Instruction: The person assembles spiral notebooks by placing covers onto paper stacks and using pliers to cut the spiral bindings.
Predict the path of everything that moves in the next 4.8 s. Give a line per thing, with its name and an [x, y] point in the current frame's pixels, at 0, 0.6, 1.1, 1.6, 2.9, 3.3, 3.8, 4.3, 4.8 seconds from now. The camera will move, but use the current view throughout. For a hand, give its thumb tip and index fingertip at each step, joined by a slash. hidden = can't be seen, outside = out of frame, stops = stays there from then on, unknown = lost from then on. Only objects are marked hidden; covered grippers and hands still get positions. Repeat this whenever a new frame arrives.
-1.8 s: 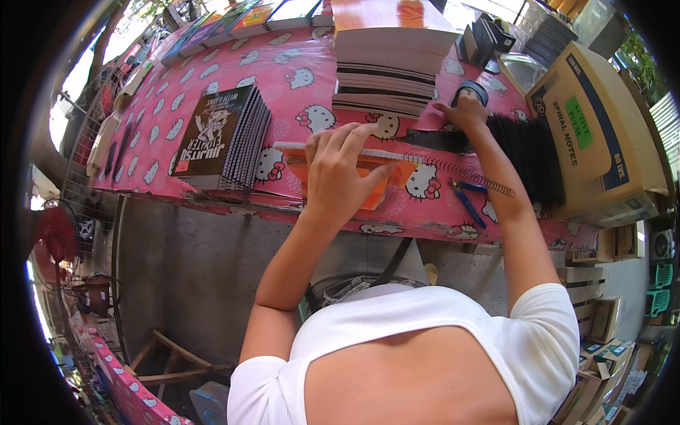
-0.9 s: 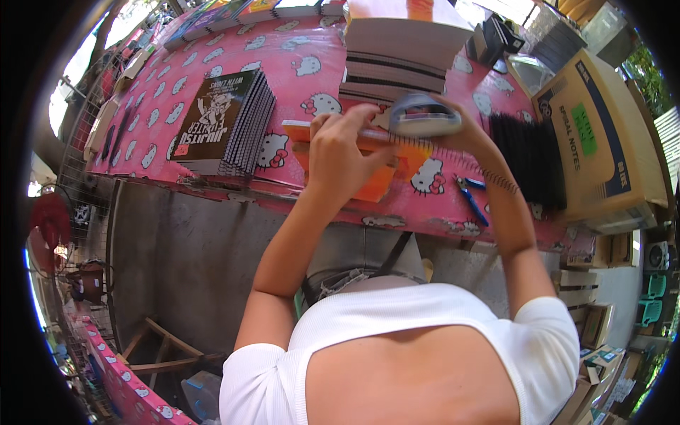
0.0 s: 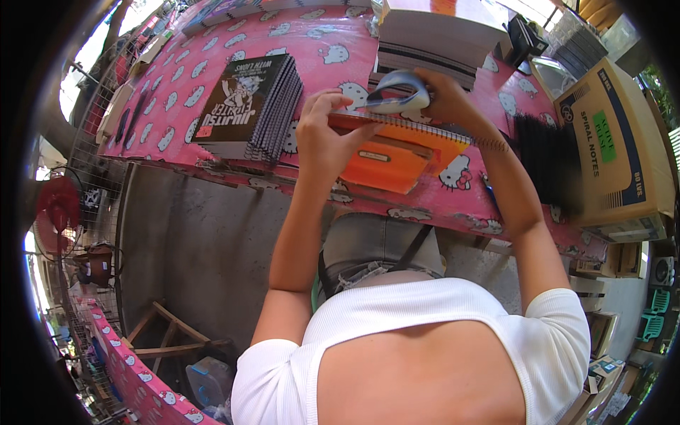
orange spiral notebook: [398, 136] [402, 132] [363, 111] [374, 126] [236, 100] stops
orange spiral notebook: [438, 7] [438, 7] [438, 7] [438, 7] [438, 7] [406, 30] [401, 118] [394, 131] [353, 131]
camouflage slide sandal: [395, 93] [374, 90] [408, 112] stops
blue-handled pliers: [489, 189] [490, 189] [492, 189] [443, 200] [516, 173] stops
black spiral coil: [425, 127] [400, 119] [393, 106] [429, 138] hidden hidden hidden hidden hidden
left hand: [370, 124]/[347, 101] [332, 122]/[319, 101] [368, 178]/[364, 163] [403, 182]/[403, 178] [190, 127]/[186, 128] [298, 66]/[311, 60] [350, 105]/[337, 77] [365, 126]/[304, 88] [436, 138]/[433, 123]
right hand: [416, 113]/[401, 80] [393, 109]/[387, 81] [485, 197]/[492, 170] [432, 222]/[439, 186] [421, 18]/outside [404, 84]/[392, 74] [435, 162]/[439, 145] [498, 122]/[503, 117] [463, 143]/[464, 127]

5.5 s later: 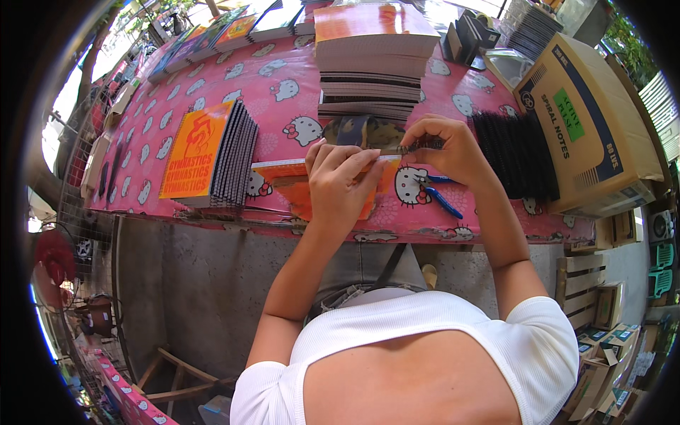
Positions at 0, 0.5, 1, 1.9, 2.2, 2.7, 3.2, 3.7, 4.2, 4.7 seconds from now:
orange spiral notebook: [297, 173] [298, 174] [305, 180] [303, 176] [300, 178] [325, 168] stops
black spiral coil: [427, 146] [427, 154] [427, 161] [423, 163] [421, 159] [422, 160] [410, 158] [417, 159] [417, 160] [414, 163]
left hand: [381, 164]/[374, 154] [381, 164]/[375, 154] [377, 182]/[377, 171] [372, 171]/[365, 157] [371, 170]/[365, 154] outside outside outside [390, 415]/[335, 420] [379, 167]/[368, 141]
right hand: [408, 162]/[406, 148] [409, 163]/[406, 149] [409, 173]/[405, 158] [399, 167]/[405, 152] [394, 166]/[398, 151] [400, 165]/[404, 150] [402, 164]/[407, 150] [400, 164]/[405, 149] [400, 166]/[405, 152] [408, 169]/[411, 155]

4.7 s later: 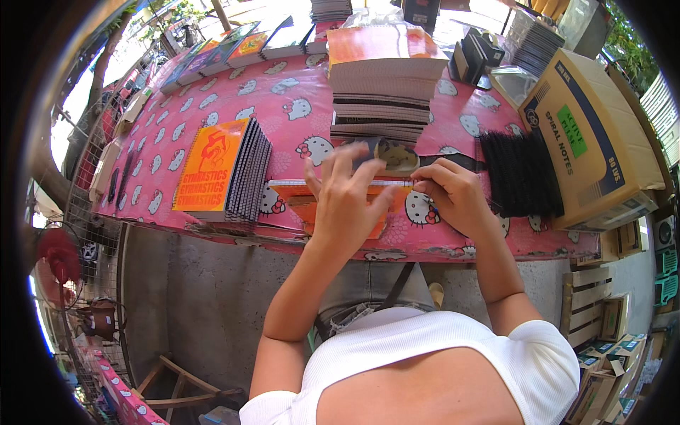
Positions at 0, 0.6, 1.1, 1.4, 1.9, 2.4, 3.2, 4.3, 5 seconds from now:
orange spiral notebook: [340, 192] [322, 196] [315, 196] [315, 195] [327, 196] [352, 194] [340, 195] [347, 189] [321, 181]
camouflage slide sandal: [382, 156] [382, 156] [382, 156] [382, 156] [382, 156] [372, 151] [408, 136] [362, 128] [355, 149]
black spiral coil: [423, 185] [413, 180] [417, 181] [414, 182] [419, 187] [420, 187] [420, 187] [376, 175] [340, 168]
left hand: [391, 189]/[381, 164] [388, 187]/[382, 179] [400, 192]/[401, 181] [382, 188]/[374, 178] [382, 196]/[377, 186] [375, 190]/[361, 176] [344, 191]/[326, 180] [306, 184]/[278, 166] [272, 176]/[257, 166]
right hand: [417, 190]/[420, 177] [404, 185]/[406, 176] [413, 190]/[412, 174] [404, 181]/[406, 173] [398, 187]/[403, 178] [400, 172]/[399, 155] [395, 167]/[382, 142] [351, 166]/[328, 145] [443, 176]/[448, 154]

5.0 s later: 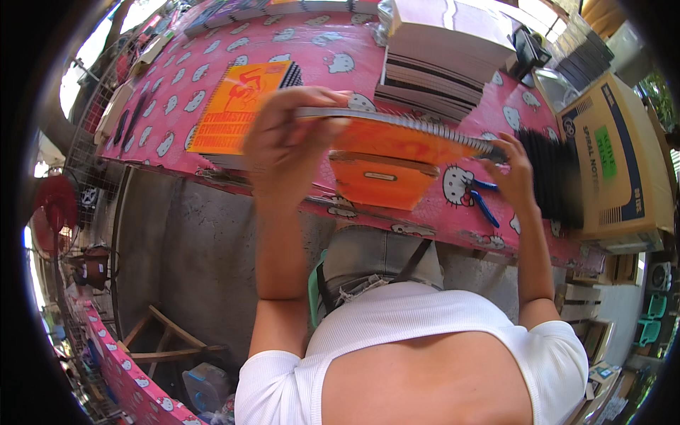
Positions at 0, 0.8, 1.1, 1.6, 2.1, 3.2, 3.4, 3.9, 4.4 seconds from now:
orange spiral notebook: [388, 138] [401, 170] [401, 164] [466, 185] [381, 234] [314, 262] [248, 133] [243, 106] [240, 103]
orange spiral notebook: [452, 19] [452, 19] [452, 19] [452, 19] [452, 19] [452, 19] [452, 19] [452, 19] [435, 9]
camouflage slide sandal: [411, 114] [403, 132] stops
black spiral coil: [425, 127] [427, 163] [424, 163] [406, 177] [386, 192] hidden hidden [287, 123] hidden
left hand: [331, 121]/[316, 105] [394, 173]/[383, 137] [397, 172]/[395, 149] [375, 83]/[399, 48] [405, 209]/[396, 182] [321, 193]/[319, 181] [175, 143]/[185, 125] [181, 137]/[191, 136] [398, 403]/[404, 398]
right hand: [483, 161]/[493, 140] [409, 172]/[415, 147] [412, 168]/[412, 149] [417, 78]/[401, 63] [426, 195]/[429, 185] [356, 201]/[334, 190] [255, 61]/[253, 37] [268, 59]/[275, 45] [426, 33]/[429, 15]

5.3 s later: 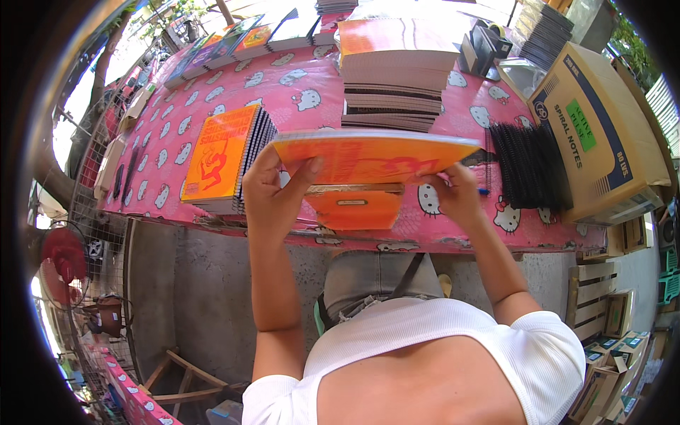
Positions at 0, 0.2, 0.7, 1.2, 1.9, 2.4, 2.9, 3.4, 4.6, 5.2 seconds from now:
orange spiral notebook: [372, 156] [345, 174] [347, 179] [327, 180] [321, 185] [320, 191] [349, 184] [361, 182] [356, 177] [367, 171]
camouflage slide sandal: [376, 154] [376, 154] [376, 154] [376, 154] [376, 154] [376, 154] [436, 140] [397, 121] [347, 134] [346, 145]
black spiral coil: hidden hidden hidden [451, 167] [447, 176] [435, 178] [435, 178] [420, 171] [356, 169] [364, 163]
left hand: [319, 163]/[309, 139] [311, 181]/[275, 158] [383, 171]/[352, 131] [400, 176]/[392, 165] [396, 180]/[391, 167] [393, 187]/[386, 172] [390, 177]/[374, 167] [351, 175]/[325, 161] [318, 173]/[295, 165] [343, 164]/[326, 165]
right hand: [421, 179]/[423, 165] [409, 191]/[421, 162] [469, 133]/[473, 127] [427, 171]/[426, 154] [413, 184]/[412, 161] [414, 164]/[399, 150] [428, 155]/[422, 129] [405, 145]/[392, 120] [362, 160]/[344, 130] [345, 212]/[364, 130]

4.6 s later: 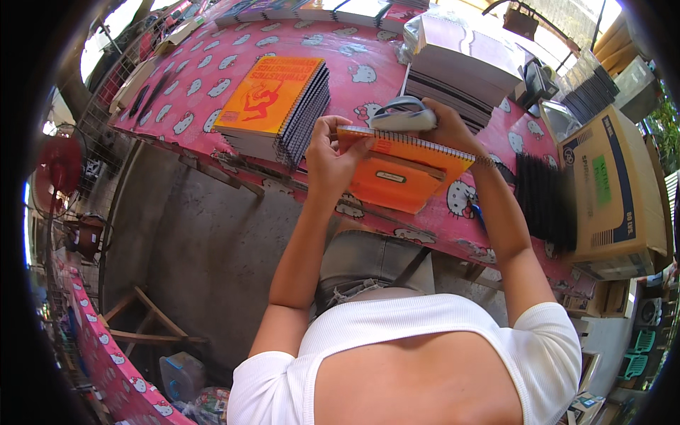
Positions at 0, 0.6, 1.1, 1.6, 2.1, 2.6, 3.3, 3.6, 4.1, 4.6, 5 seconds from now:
orange spiral notebook: [406, 156] [415, 154] [418, 171] [419, 164] [418, 159] [420, 167] [383, 107] [386, 146] [385, 151] [380, 146] [269, 91]
camouflage slide sandal: [405, 115] [412, 122] [412, 122] [423, 131] [433, 111] [428, 112] [464, 134] stops
blue-handled pliers: [476, 210] [476, 210] [476, 210] [476, 210] [476, 210] [476, 210] [485, 211] [481, 215] [467, 214] [444, 217] [475, 186]
black spiral coil: [425, 143] [436, 140] [441, 155] [451, 153] [442, 149] [441, 158] [471, 104] [450, 156] [450, 161] [443, 149] hidden
left hand: [371, 140]/[350, 125] [395, 140]/[380, 135] [382, 144]/[367, 139] [383, 149]/[372, 130] [387, 145]/[376, 129] [363, 139]/[359, 121] [417, 189]/[401, 183] [417, 196]/[416, 186] [417, 206]/[419, 194] [404, 181]/[398, 183] [213, 100]/[209, 115]
right hand: [412, 143]/[404, 111] [388, 184]/[432, 115] [474, 199]/[478, 151] [437, 154]/[444, 144] [433, 137]/[420, 107] [417, 139]/[404, 107] [479, 225]/[490, 208] [466, 231]/[473, 205] [451, 237]/[463, 202] [446, 224]/[435, 213] [466, 193]/[480, 173]

